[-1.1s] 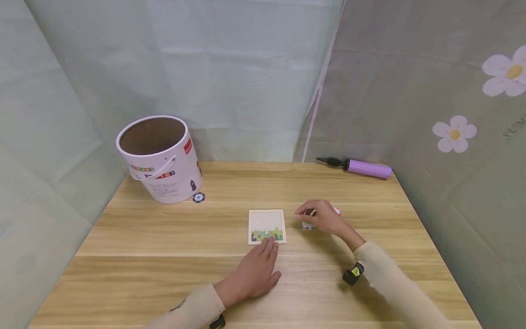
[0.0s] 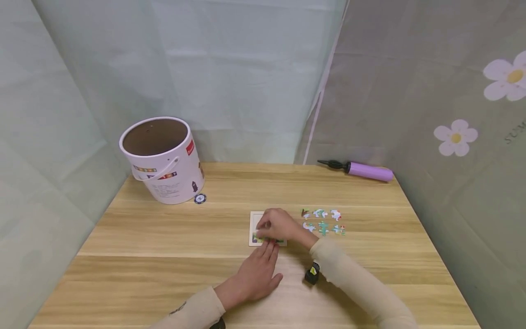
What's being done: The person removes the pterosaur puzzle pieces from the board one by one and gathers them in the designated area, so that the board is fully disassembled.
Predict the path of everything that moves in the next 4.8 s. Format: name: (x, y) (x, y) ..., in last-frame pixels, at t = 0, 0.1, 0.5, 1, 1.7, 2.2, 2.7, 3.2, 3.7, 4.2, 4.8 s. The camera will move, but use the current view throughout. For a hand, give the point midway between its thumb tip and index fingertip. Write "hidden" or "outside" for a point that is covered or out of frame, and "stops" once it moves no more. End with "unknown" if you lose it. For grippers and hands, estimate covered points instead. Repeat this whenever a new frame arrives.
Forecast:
green puzzle corner piece with dark patch: (256, 238) (257, 237) (256, 236) (271, 228) (308, 237) (310, 244) stops
right hand: (247, 233) (247, 234) (247, 233) (263, 220) (300, 231) (302, 238) (296, 231) (268, 225) (255, 233) (254, 237) (255, 237)

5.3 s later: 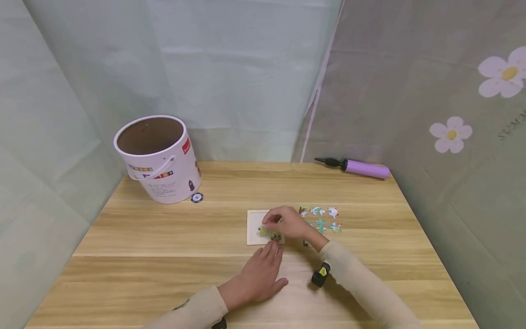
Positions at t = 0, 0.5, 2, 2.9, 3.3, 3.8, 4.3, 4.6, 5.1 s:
light green puzzle edge piece: (265, 231) (290, 227) (324, 244) stops
green and teal puzzle corner piece: (276, 236) (276, 236) (276, 236) (276, 236) (275, 234) (275, 235) (275, 234) (280, 233) (316, 237)
right hand: (255, 227) (281, 222) (313, 240) (280, 227) (267, 230) (265, 233) (266, 230) (273, 228) (308, 229)

